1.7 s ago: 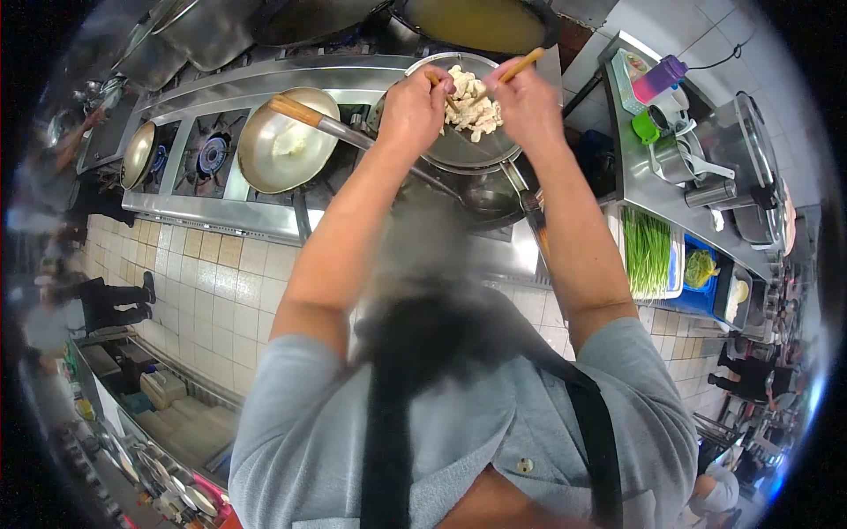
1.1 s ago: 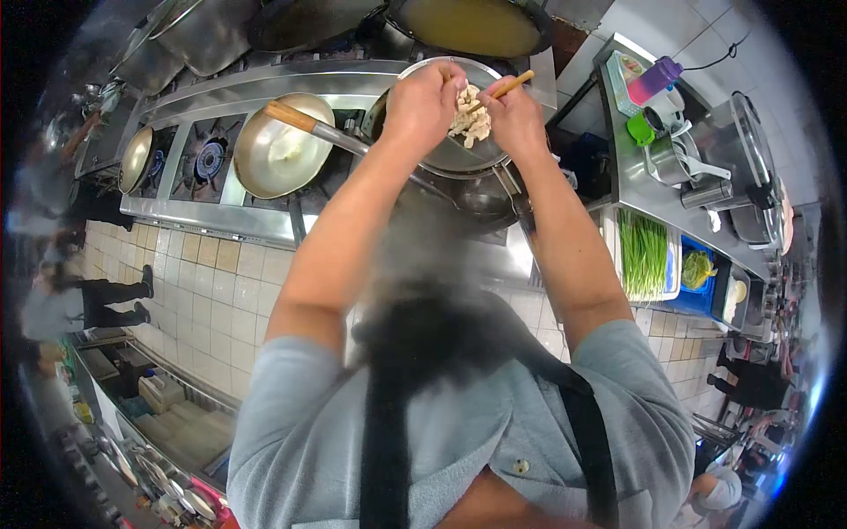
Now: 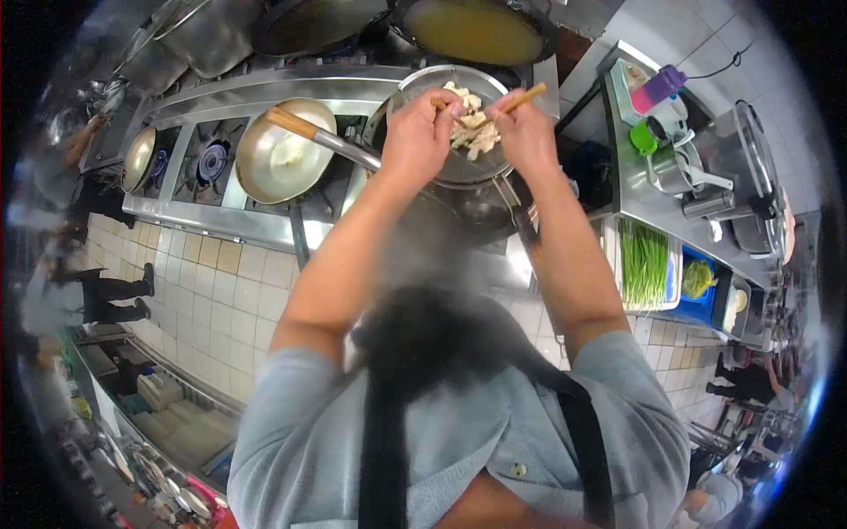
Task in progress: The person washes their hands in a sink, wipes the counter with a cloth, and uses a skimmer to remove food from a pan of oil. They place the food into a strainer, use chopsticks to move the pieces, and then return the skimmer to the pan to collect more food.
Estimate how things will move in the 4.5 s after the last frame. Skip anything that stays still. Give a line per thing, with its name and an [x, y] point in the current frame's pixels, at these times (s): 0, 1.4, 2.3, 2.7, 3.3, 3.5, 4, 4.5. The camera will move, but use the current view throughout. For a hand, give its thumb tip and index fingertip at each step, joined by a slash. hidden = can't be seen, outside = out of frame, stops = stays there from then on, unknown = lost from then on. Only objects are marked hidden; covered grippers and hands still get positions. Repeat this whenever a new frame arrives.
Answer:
wooden chopstick: [513, 103] [504, 87] [506, 76] [500, 84] [483, 76] [475, 96] [478, 95] [498, 90]
wooden chopstick: [443, 107] [421, 79] [438, 95] [418, 82] [398, 112] [405, 111] [405, 108] [437, 98]
pile of pale meat pieces: [471, 123] [461, 122] [464, 127] [456, 126] [448, 128] [445, 129] [442, 128] [462, 131]
left hand: [454, 101]/[453, 100] [438, 75]/[438, 71] [443, 86]/[442, 81] [428, 72]/[426, 70] [406, 101]/[404, 99] [406, 102]/[408, 101] [408, 95]/[405, 92] [442, 91]/[440, 90]
right hand: [495, 106]/[500, 102] [489, 86]/[492, 81] [489, 79]/[493, 76] [483, 90]/[486, 86] [464, 80]/[467, 77] [454, 103]/[459, 100] [455, 105]/[462, 103] [481, 95]/[487, 91]

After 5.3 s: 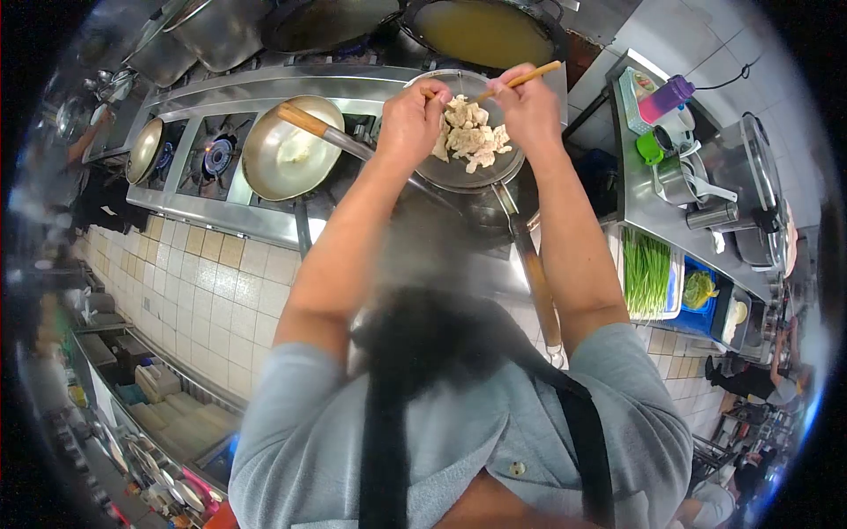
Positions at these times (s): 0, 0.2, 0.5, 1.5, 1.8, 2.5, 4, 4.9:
wooden chopstick: [516, 81] [509, 94] [516, 99] [511, 89] [509, 107] [531, 129] [504, 112] [509, 77]
wooden chopstick: [435, 97] [447, 94] [448, 97] [438, 92] [431, 99] [450, 125] [421, 132] [401, 113]
left hand: [445, 92]/[443, 89] [455, 89]/[452, 85] [457, 95]/[454, 91] [447, 91]/[447, 89] [442, 88]/[438, 86] [456, 118]/[455, 113] [431, 123]/[429, 117] [403, 102]/[404, 101]
right hand: [499, 83]/[502, 81] [491, 95]/[496, 92] [499, 101]/[507, 99] [488, 101]/[498, 101] [488, 117]/[499, 114] [513, 134]/[520, 132] [487, 116]/[492, 114] [483, 87]/[490, 85]

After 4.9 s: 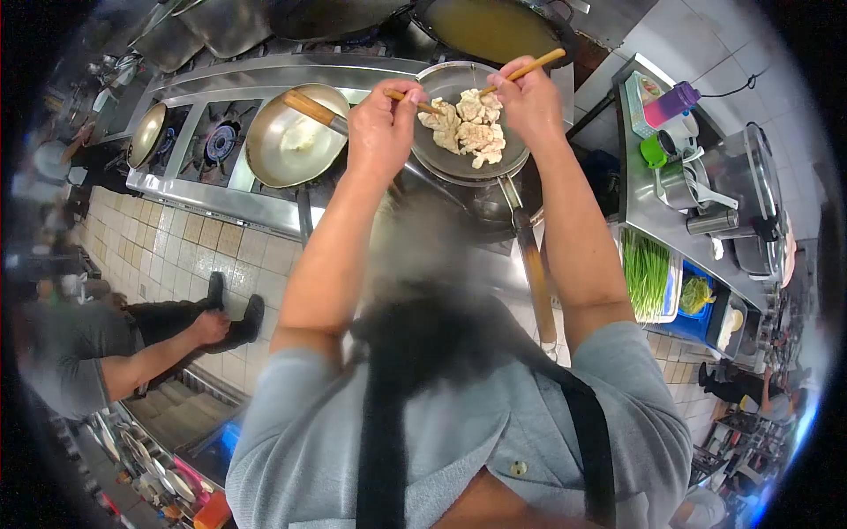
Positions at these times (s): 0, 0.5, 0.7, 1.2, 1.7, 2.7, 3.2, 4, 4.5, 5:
wooden chopstick: [520, 73] [520, 66] [514, 81] [525, 78] [532, 92] [425, 173] [340, 146] [449, 149] stops
wooden chopstick: [413, 102] [451, 94] [453, 98] [453, 97] [448, 94] [418, 176] [337, 142] [440, 146] stops
mesh skimmer with wooden handle: [483, 148] [483, 148] [483, 148] [483, 148] [483, 148] [483, 148] [497, 150] [516, 43] [504, 38] [504, 38]
pile of pale meat pieces: [467, 127] [478, 131] [477, 129] [476, 130] [473, 130] [457, 130] [482, 134] [503, 31] [496, 26] [496, 26]
left hand: [415, 91]/[416, 90] [466, 93]/[460, 89] [463, 89]/[458, 84] [464, 93]/[459, 90] [454, 89]/[450, 84] [418, 184]/[428, 170] [314, 153]/[310, 140] [364, 239]/[352, 216] unknown
right hand: [493, 82]/[500, 80] [496, 77]/[505, 74] [494, 85]/[502, 82] [508, 85]/[511, 81] [503, 97]/[512, 95] [522, 224]/[536, 215] [586, 314]/[574, 306] [542, 108]/[534, 117] [596, 161]/[583, 158] [506, 366]/[505, 364]

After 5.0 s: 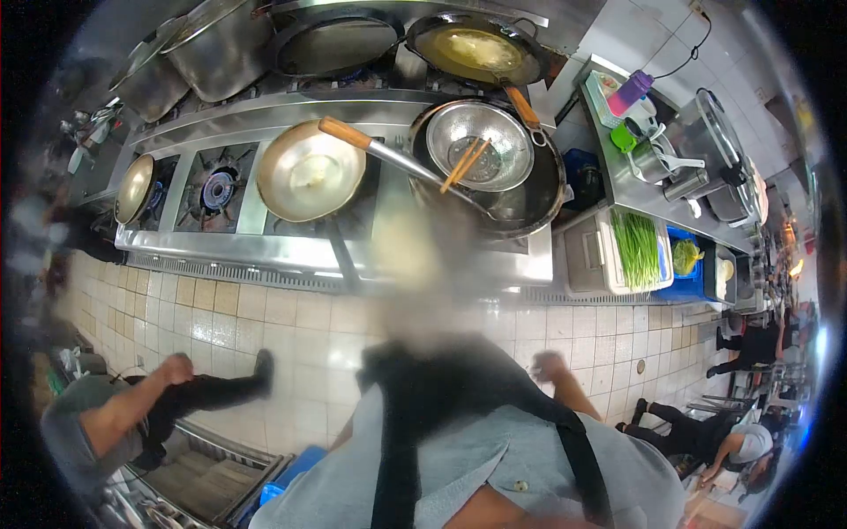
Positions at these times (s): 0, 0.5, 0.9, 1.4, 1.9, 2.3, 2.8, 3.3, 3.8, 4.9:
right hand: [537, 362]/[536, 360] [540, 383]/[537, 384] [530, 426]/[531, 426] [506, 425]/[507, 424] [513, 426]/[512, 425] [539, 431]/[537, 435] [549, 444]/[551, 445] [542, 430]/[542, 431] [544, 425]/[545, 424] [541, 432]/[541, 436]

